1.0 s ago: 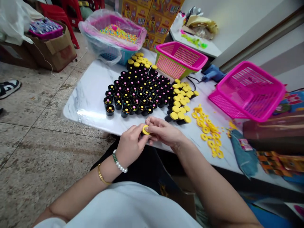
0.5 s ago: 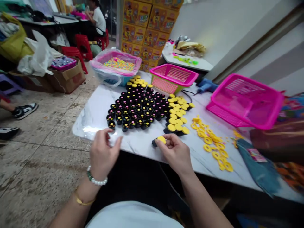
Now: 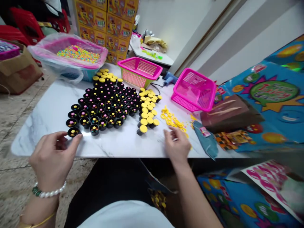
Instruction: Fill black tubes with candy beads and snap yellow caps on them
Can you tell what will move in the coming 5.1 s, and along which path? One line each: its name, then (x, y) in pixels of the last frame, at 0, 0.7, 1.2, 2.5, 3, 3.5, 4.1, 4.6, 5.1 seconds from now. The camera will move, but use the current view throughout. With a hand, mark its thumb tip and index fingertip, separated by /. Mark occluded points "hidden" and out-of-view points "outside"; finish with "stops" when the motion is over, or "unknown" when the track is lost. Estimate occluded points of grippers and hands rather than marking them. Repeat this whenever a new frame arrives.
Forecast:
black candy tube: (73, 133) (126, 146) (125, 146) (128, 146) stops
yellow flip cap: hidden (144, 149) (128, 145) (130, 145) stops
left hand: (81, 136)/(68, 134) (129, 150)/(126, 140) (128, 150)/(126, 144) (130, 149)/(132, 145) (132, 150)/(132, 149) (129, 151)/(130, 145) stops
right hand: (165, 131)/(167, 128) (143, 150)/(144, 143) (128, 149)/(127, 142) (139, 142)/(136, 144) (126, 141)/(131, 142) (131, 147)/(134, 141) (135, 138)/(135, 143) (146, 142)/(140, 142) (144, 150)/(142, 150)

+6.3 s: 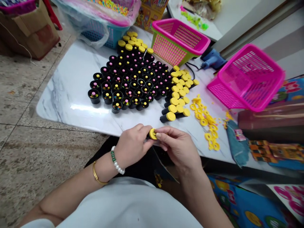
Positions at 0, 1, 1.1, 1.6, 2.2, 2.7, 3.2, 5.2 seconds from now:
black candy tube: (152, 134) (153, 133) (153, 134) (153, 133) (152, 134) (152, 133) (157, 136) (163, 113)
yellow flip cap: (153, 134) (156, 133) (156, 133) (155, 132) (154, 134) (154, 133) (159, 137) (167, 111)
left hand: (152, 138)/(152, 134) (156, 138)/(157, 126) (156, 139)/(157, 128) (154, 138)/(155, 133) (153, 139)/(155, 133) (156, 137)/(157, 131) (157, 131)/(156, 139) (124, 120)/(115, 114)
right hand: (155, 133)/(155, 131) (171, 134)/(169, 129) (171, 135)/(169, 132) (154, 135)/(159, 130) (156, 134)/(157, 131) (158, 132)/(161, 132) (157, 130)/(158, 130) (187, 136)/(190, 135)

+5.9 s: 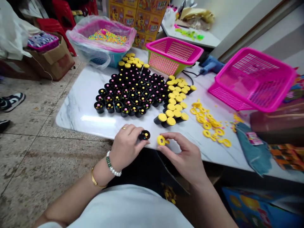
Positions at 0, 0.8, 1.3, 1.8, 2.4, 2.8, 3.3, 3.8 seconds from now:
black candy tube: (144, 135) (145, 136) (144, 135) (146, 136) (147, 137) (147, 139) (178, 121) (178, 121)
yellow flip cap: (162, 141) (148, 135) (147, 134) (148, 135) (148, 136) (147, 137) (179, 119) (180, 120)
left hand: (146, 141)/(142, 133) (142, 141)/(147, 136) (142, 139)/(146, 137) (148, 134)/(154, 134) (149, 141)/(150, 133) (146, 143)/(150, 138) (97, 115)/(83, 106) unknown
right hand: (158, 144)/(160, 137) (147, 139)/(146, 132) (146, 139)/(146, 133) (146, 139)/(146, 133) (149, 134)/(153, 134) (142, 140)/(147, 134) (176, 126)/(182, 122) (212, 138)/(215, 133)

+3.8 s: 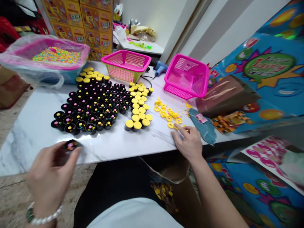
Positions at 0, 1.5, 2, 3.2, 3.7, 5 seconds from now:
black candy tube: hidden (122, 144) (122, 145) (123, 145) (123, 143) (121, 151)
yellow flip cap: (177, 128) (131, 142) (126, 143) (126, 143) (126, 140) (125, 146)
right hand: (174, 129)/(176, 123) (131, 144)/(131, 136) (124, 141)/(126, 140) (125, 140)/(129, 141) (125, 141)/(130, 141) (132, 144)/(130, 142)

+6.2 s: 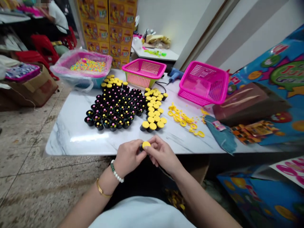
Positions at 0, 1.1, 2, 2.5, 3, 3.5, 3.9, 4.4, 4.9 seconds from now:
black candy tube: (145, 147) (142, 133) hidden hidden hidden hidden hidden hidden hidden
yellow flip cap: (146, 145) (142, 131) hidden hidden hidden hidden hidden hidden hidden
bunch of yellow-capped black tubes: (154, 107) (154, 107) (158, 104) stops
black tube with yellow cap: hidden hidden hidden hidden (160, 116) (162, 119) stops
left hand: (145, 149)/(145, 147) (143, 137)/(140, 127) (157, 120)/(152, 109) (156, 120)/(150, 107) (158, 121)/(155, 118) (160, 123)/(158, 117) (160, 126)/(157, 122) stops
right hand: (144, 144)/(148, 143) (160, 133)/(171, 120) (160, 120)/(167, 105) (163, 118)/(171, 103) (179, 109)/(180, 105) (157, 86)/(154, 86) (141, 89)/(139, 90) (144, 91)/(141, 91) (142, 90)/(140, 88)

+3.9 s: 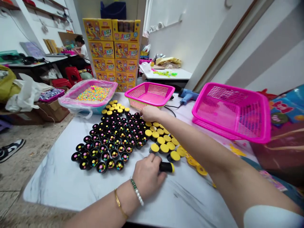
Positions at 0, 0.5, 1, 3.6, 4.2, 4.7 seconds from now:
yellow flip cap: hidden hidden hidden (179, 181) (172, 175) hidden
left hand: (163, 174)/(161, 166) (164, 173)/(160, 166) (162, 172)/(159, 166) (80, 213)/(82, 207) (96, 187)/(96, 175) unknown
right hand: (143, 118)/(141, 118) (147, 120)/(144, 120) (144, 119)/(143, 116) (190, 191)/(183, 177) (166, 189)/(167, 175) unknown

